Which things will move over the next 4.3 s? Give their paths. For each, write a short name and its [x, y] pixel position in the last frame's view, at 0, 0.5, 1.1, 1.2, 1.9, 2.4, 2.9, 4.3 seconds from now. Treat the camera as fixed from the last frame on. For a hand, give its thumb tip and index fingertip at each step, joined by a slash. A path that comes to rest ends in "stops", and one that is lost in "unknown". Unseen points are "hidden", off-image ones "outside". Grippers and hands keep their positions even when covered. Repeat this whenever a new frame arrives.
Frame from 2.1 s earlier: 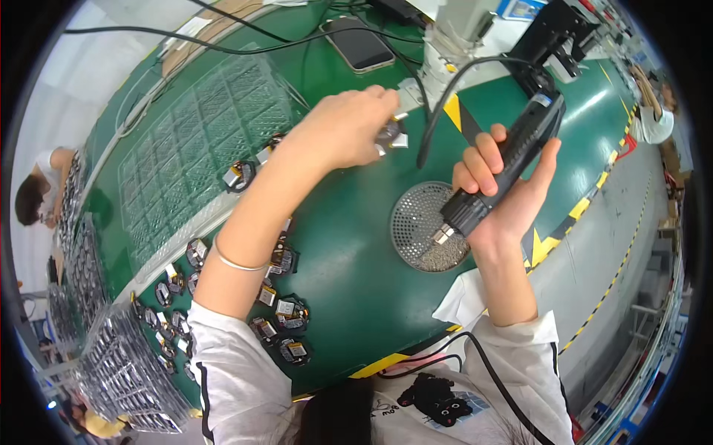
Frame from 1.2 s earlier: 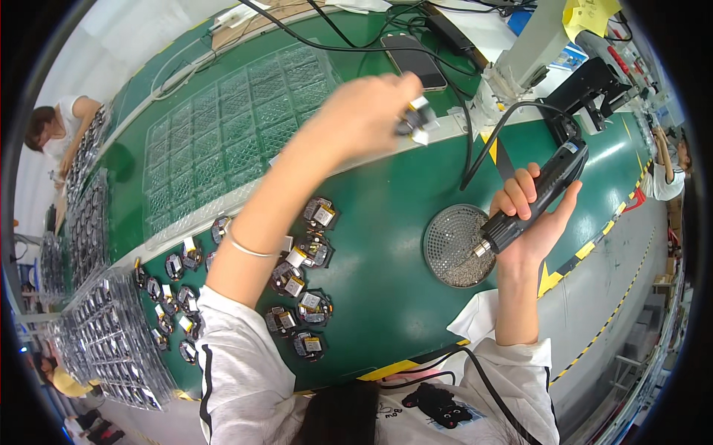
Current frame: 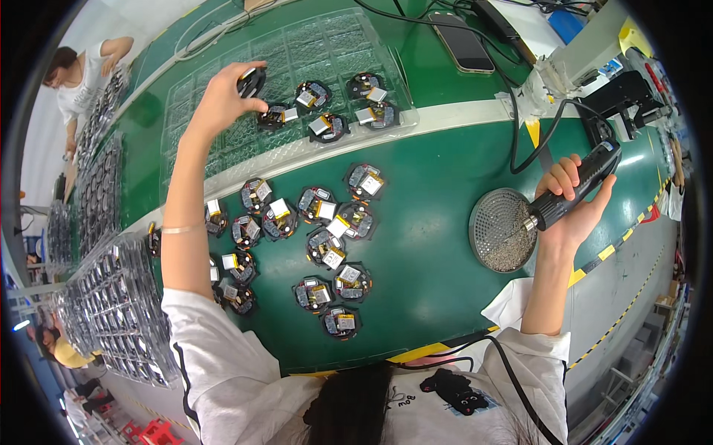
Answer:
black electric screwdriver: [575, 185] [577, 186] [582, 192] [582, 192] [580, 185] [584, 179] [583, 171] [578, 183]
bunch of round black watch modules: [252, 82] [281, 58] [364, 42] hidden hidden hidden hidden hidden
bunch of round black watch modules: [364, 181] [364, 181] [364, 181] [364, 181] [369, 180] [380, 238] hidden [280, 94]
left hand: [263, 109]/[262, 65] [295, 65]/[290, 57] [374, 39]/[367, 37] [388, 53]/[382, 44] [348, 188]/[388, 166] [356, 236]/[384, 223] [352, 292]/[370, 274] [295, 110]/[293, 72]
right hand: [615, 175]/[579, 164] [615, 176]/[584, 164] [620, 179]/[589, 169] [620, 176]/[589, 167] [619, 168]/[587, 166] [621, 165]/[591, 166] [621, 160]/[590, 159] [614, 168]/[586, 165]

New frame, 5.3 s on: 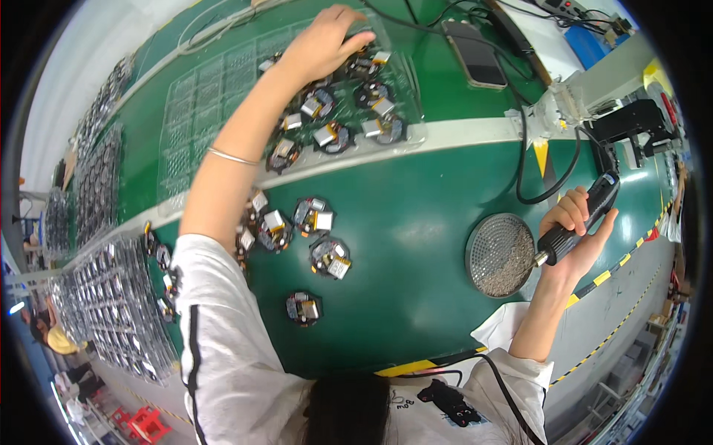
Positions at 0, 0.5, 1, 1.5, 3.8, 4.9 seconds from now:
black electric screwdriver: [579, 218] [584, 210] [577, 201] [573, 204] [514, 307] [524, 288]
round black watch module: hidden hidden [414, 294] [414, 294] [435, 289] [435, 285]
round black watch module: [274, 230] [290, 221] [343, 274] stops
left hand: [369, 36]/[364, 17] [314, 287]/[305, 221] [180, 240]/[164, 216] [269, 276]/[247, 238] [409, 311]/[432, 287] [408, 316]/[429, 284]
right hand: [616, 205]/[587, 196] [621, 197]/[594, 196] [615, 191]/[584, 190] [614, 196]/[582, 188] [549, 384]/[526, 291] [555, 383]/[526, 287]

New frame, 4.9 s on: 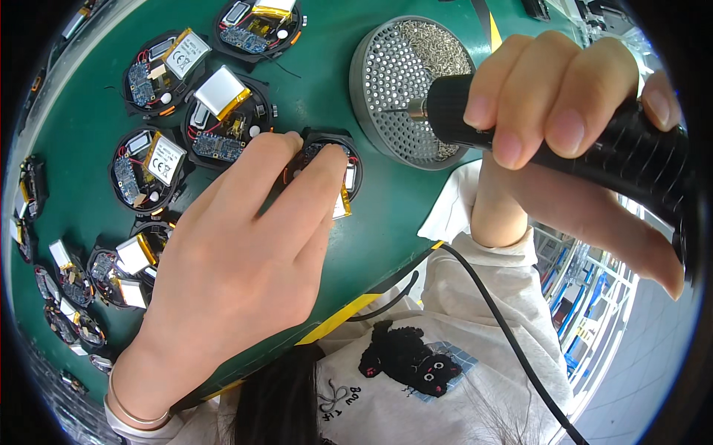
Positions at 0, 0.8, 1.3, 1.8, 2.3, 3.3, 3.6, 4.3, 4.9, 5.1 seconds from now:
black electric screwdriver: [557, 133] [571, 173] [547, 208] [559, 173] [556, 122] [558, 195] [548, 201] [529, 246] [572, 166] [572, 169]
round black watch module: [325, 170] [333, 168] [336, 167] [329, 159] [346, 175] [328, 175] [328, 176] [324, 168] [332, 170] [331, 172]
left hand: [299, 244]/[312, 173] [305, 246]/[324, 171] [307, 243]/[330, 180] [306, 219]/[310, 176] [331, 226]/[328, 194] [320, 212]/[348, 149] [324, 219]/[340, 153] [327, 218]/[334, 159] [350, 225]/[344, 198] [352, 221]/[347, 202]

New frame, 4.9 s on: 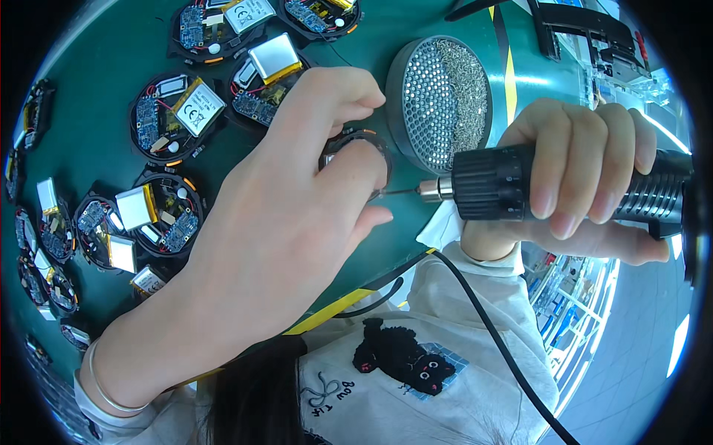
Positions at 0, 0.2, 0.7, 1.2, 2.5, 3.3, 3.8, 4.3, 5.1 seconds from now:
black electric screwdriver: [568, 184] [567, 187] [570, 187] [560, 200] [566, 210] [560, 202] [536, 214] [551, 167] [558, 205]
round black watch module: [356, 159] [355, 160] [355, 160] [355, 160] [369, 172] [372, 171] [364, 171] [328, 206] [328, 206]
left hand: [361, 216]/[367, 185] [366, 211]/[369, 190] [359, 203]/[373, 186] [358, 222]/[371, 207] [344, 208]/[392, 126] [350, 209]/[391, 137] [346, 211]/[372, 141] [325, 233]/[345, 178] [357, 206]/[364, 192]
right hand: [651, 284]/[643, 191] [652, 280]/[642, 191] [662, 259]/[643, 191] [665, 261]/[644, 181] [624, 342]/[651, 240] [611, 351]/[657, 239] [582, 389]/[641, 282] [652, 268]/[642, 166] [653, 288]/[644, 198]

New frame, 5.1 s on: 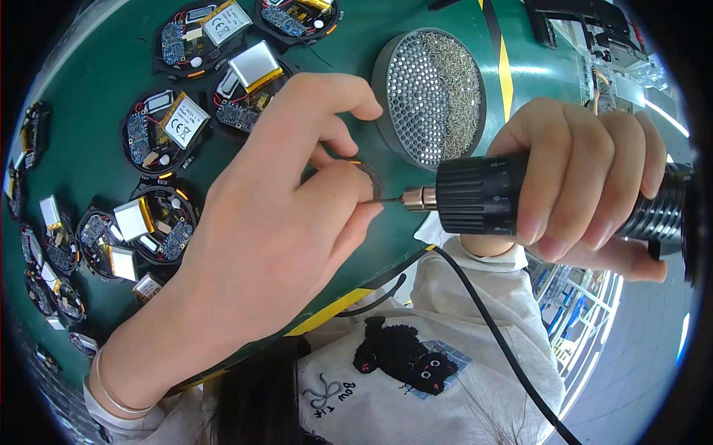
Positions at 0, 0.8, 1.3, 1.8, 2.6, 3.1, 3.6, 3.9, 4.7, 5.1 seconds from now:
black electric screwdriver: [557, 200] [556, 197] [561, 185] [582, 176] [547, 199] [527, 199] [538, 194] [539, 198] [532, 210] [533, 204]
round black watch module: [250, 92] [250, 92] [250, 92] [289, 91] [346, 166] [347, 164] [350, 163] [350, 163] [359, 167] [359, 163]
left hand: [349, 208]/[353, 195] [349, 207]/[362, 190] [353, 205]/[365, 187] [276, 171]/[298, 115] [312, 211]/[347, 162] [299, 218]/[329, 165] [306, 217]/[332, 162] [303, 220]/[331, 167] [308, 206]/[353, 154] [317, 218]/[351, 170]
right hand: [659, 287]/[648, 190] [652, 300]/[644, 186] [655, 277]/[643, 174] [657, 294]/[652, 192] [628, 350]/[655, 227] [598, 377]/[628, 257] [610, 357]/[582, 254] [607, 367]/[601, 275] [588, 381]/[616, 272] [594, 360]/[624, 250]

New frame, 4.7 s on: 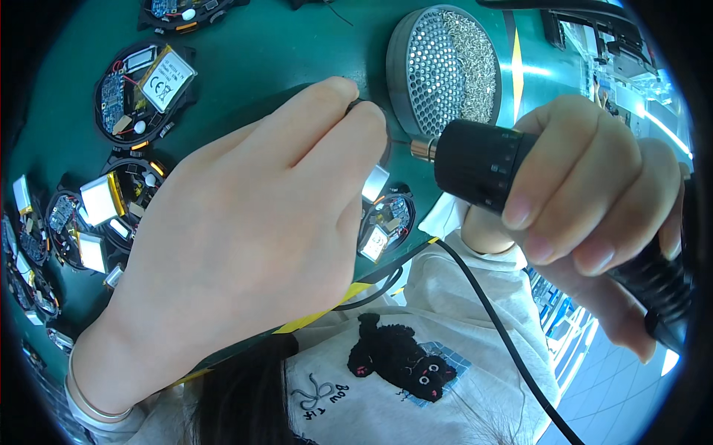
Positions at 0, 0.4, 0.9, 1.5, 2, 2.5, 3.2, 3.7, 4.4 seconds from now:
black electric screwdriver: [563, 206] [565, 200] [577, 180] [587, 165] [560, 221] [556, 249] [591, 127] [580, 123] [564, 184]
round black watch module: [365, 147] [367, 142] [370, 166] [354, 155] [352, 153] [362, 155] [346, 149] [349, 151] [355, 155]
left hand: [306, 187]/[364, 130] [316, 202]/[358, 148] [332, 201]/[347, 164] [330, 199]/[337, 150] [327, 201]/[334, 146] [334, 202]/[347, 144] [318, 204]/[349, 139] [320, 201]/[353, 141] [325, 204]/[359, 141]
right hand: [603, 386]/[656, 277] [609, 365]/[662, 255] unknown

